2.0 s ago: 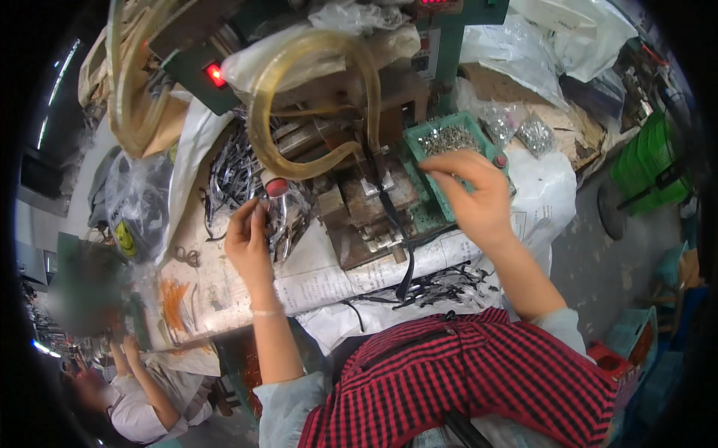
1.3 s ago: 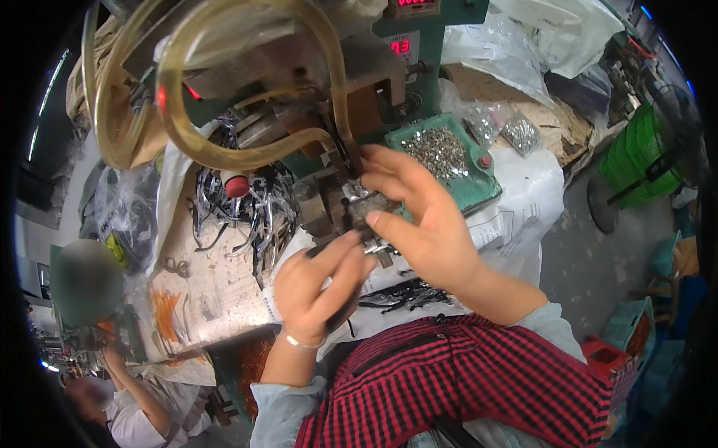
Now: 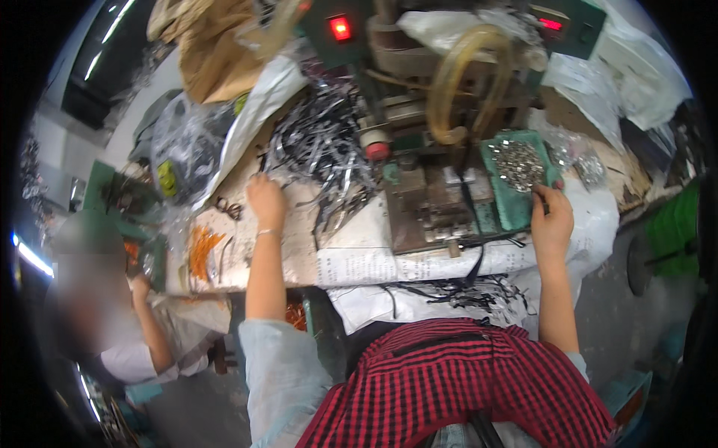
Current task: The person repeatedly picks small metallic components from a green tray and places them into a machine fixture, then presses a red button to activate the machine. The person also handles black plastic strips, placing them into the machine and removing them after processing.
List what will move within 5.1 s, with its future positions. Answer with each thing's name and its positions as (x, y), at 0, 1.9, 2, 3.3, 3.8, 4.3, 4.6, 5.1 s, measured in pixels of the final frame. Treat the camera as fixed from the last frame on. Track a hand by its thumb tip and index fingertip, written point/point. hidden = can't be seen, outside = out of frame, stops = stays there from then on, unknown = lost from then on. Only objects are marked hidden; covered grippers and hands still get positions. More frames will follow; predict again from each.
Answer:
black plastic strip: hidden hidden hidden (314, 203) (415, 233) (475, 236) (475, 224) (480, 229)
left hand: (271, 194)/(270, 194) (468, 246)/(477, 232) (466, 251)/(476, 236) (315, 200)/(313, 201) (448, 219)/(452, 215) (469, 215)/(477, 212) (465, 226)/(480, 219) (265, 201)/(269, 193)
right hand: (539, 196)/(538, 190) (526, 199)/(530, 197) (526, 198)/(529, 196) (472, 170)/(487, 140) (471, 186)/(475, 143) (542, 186)/(542, 177) (527, 204)/(534, 200) (530, 181)/(528, 174)

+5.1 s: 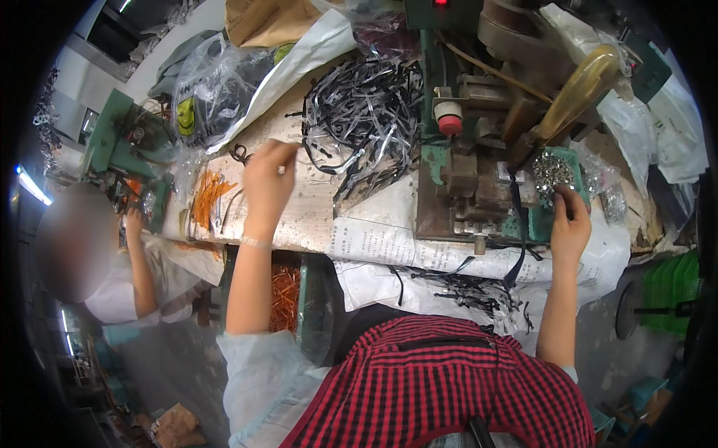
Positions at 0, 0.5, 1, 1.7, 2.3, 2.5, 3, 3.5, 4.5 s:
black plastic strip: hidden (277, 159) (369, 161) (515, 231) (520, 231) (520, 231) (520, 231) (520, 231) hidden
black and clear plastic strip: hidden hidden hidden hidden hidden hidden (296, 187) (386, 172) (442, 113)
left hand: (291, 155)/(297, 147) (282, 162)/(280, 158) (365, 155)/(366, 148) (508, 225)/(519, 223) (439, 255)/(455, 244) (275, 141)/(279, 135) (299, 187)/(296, 182) (346, 165)/(350, 156) (430, 107)/(424, 98)
right hand: (559, 197)/(559, 190) (583, 244)/(585, 236) (514, 169)/(534, 149) (566, 213)/(566, 195) (557, 218)/(561, 216) (567, 208)/(567, 202) (557, 225)/(559, 221) (557, 208)/(558, 199) (503, 177)/(529, 144)

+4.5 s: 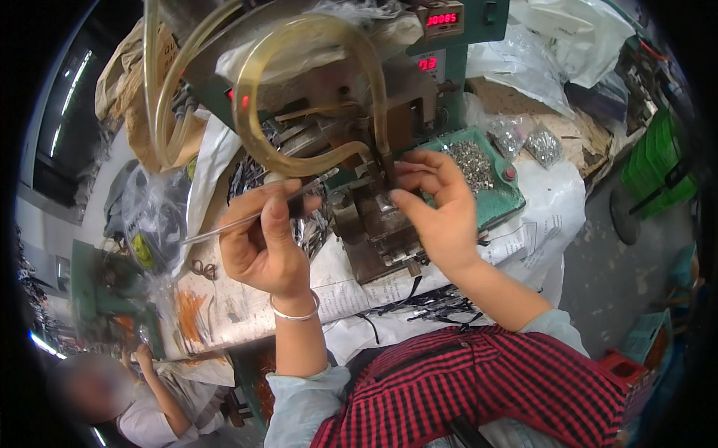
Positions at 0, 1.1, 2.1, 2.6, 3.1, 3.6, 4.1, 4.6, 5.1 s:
black and clear plastic strip: (264, 213) (417, 255) (421, 254) (421, 254) hidden hidden hidden hidden hidden
black and clear plastic strip: hidden hidden (256, 242) (275, 251) (418, 252) stops
black and clear plastic strip: hidden hidden hidden hidden hidden hidden hidden (254, 241) (284, 241)
left hand: (273, 199)/(267, 193) (421, 261)/(416, 242) (259, 238)/(254, 232) (257, 250)/(259, 238) (419, 238)/(419, 233) (419, 237)/(423, 231) (268, 254)/(267, 250) (264, 239)/(262, 238) (280, 233)/(281, 230)
right hand: (389, 205)/(402, 160) (484, 193)/(480, 187) (454, 196)/(452, 184) (400, 191)/(412, 156) (487, 196)/(482, 179) (483, 200)/(486, 193) (482, 186)/(475, 171) (524, 209)/(522, 201) (406, 190)/(412, 167)

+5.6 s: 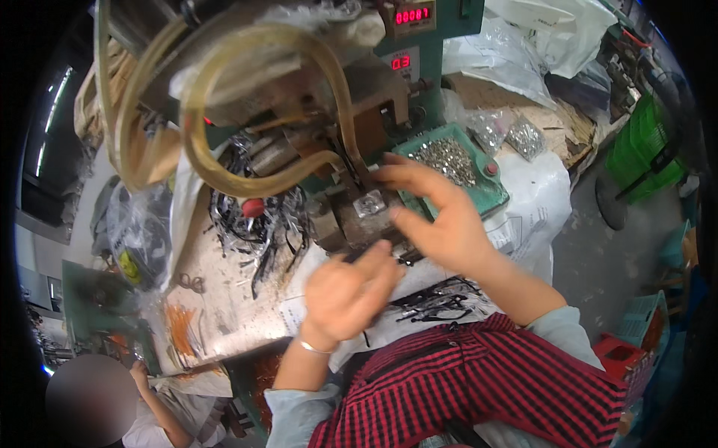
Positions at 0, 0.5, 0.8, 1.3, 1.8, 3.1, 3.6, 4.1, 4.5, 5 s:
black and clear plastic strip: (359, 274) (400, 257) (405, 257) (405, 257) (405, 257) hidden hidden hidden hidden hidden
black and clear plastic strip: hidden hidden hidden hidden (298, 244) (392, 287) (400, 265) (379, 256) (400, 262) (400, 261)
left hand: (387, 265)/(389, 257) (403, 253)/(403, 250) (373, 297)/(376, 285) (290, 248)/(286, 250) (307, 248)/(299, 246) (391, 284)/(406, 297) (391, 249)/(407, 270) (370, 243)/(389, 261) (394, 249)/(411, 265) (389, 250)/(410, 263)
right hand: (396, 211)/(386, 171) (476, 194)/(474, 188) (469, 194)/(470, 187) (454, 189)/(452, 180) (422, 193)/(414, 186) (481, 189)/(479, 167) (461, 183)/(457, 169) (463, 202)/(464, 197) (456, 201)/(452, 193) (475, 147)/(470, 132)

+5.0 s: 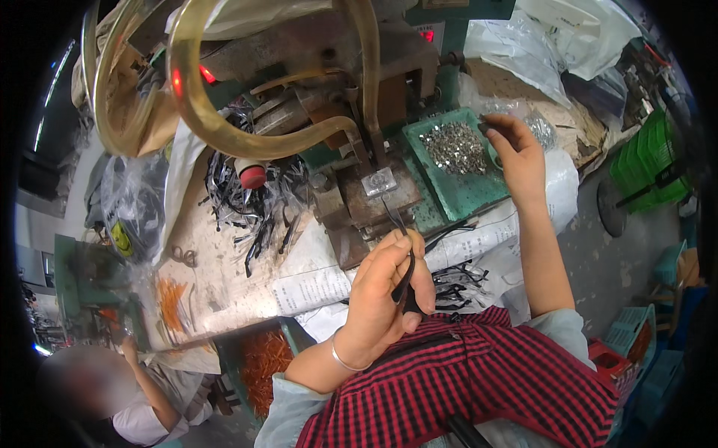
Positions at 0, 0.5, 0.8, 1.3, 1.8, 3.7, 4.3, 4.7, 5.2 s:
black plastic strip: hidden hidden hidden (241, 224) (242, 215) (407, 238) (407, 238) (407, 238) hidden
black plastic strip: hidden hidden hidden hidden hidden hidden (233, 206) (236, 236) (409, 237)
left hand: (396, 234)/(417, 249) (394, 234)/(420, 248) (311, 269)/(313, 263) (253, 223)/(248, 222) (239, 211)/(239, 205) (256, 227)/(250, 223) (236, 205)/(240, 199) (250, 217)/(247, 221) (412, 228)/(410, 226)
right hand: (489, 134)/(486, 119) (466, 188)/(473, 179) (471, 180)/(475, 174) (506, 185)/(505, 175) (392, 170)/(400, 138) (467, 153)/(466, 148) (426, 166)/(424, 147) (387, 173)/(400, 130) (457, 185)/(449, 166)

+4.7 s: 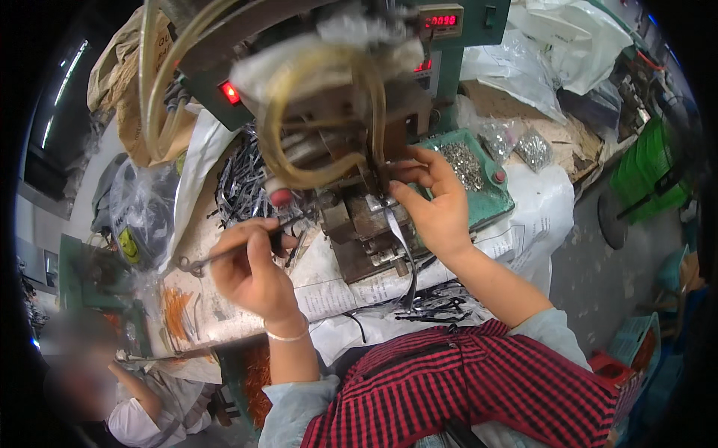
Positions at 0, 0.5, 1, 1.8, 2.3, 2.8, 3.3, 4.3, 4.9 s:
black plastic strip: (249, 244) (409, 250) (410, 253) (406, 255) (406, 255) hidden hidden hidden hidden
black plastic strip: hidden hidden hidden (233, 224) (256, 240) (291, 263) (268, 202) (405, 257) (403, 262)
left hand: (264, 227)/(261, 230) (412, 241)/(410, 238) (407, 235)/(405, 233) (241, 231)/(243, 221) (258, 234)/(260, 228) (289, 255)/(294, 240) (236, 197)/(251, 180) (403, 264)/(414, 248) (251, 226)/(245, 222)
right hand: (389, 190)/(401, 151) (455, 202)/(447, 184) (471, 201)/(474, 191) (475, 183)/(474, 176) (477, 198)/(476, 192) (412, 188)/(408, 173) (377, 201)/(394, 159) (458, 204)/(462, 198) (588, 131)/(588, 128)

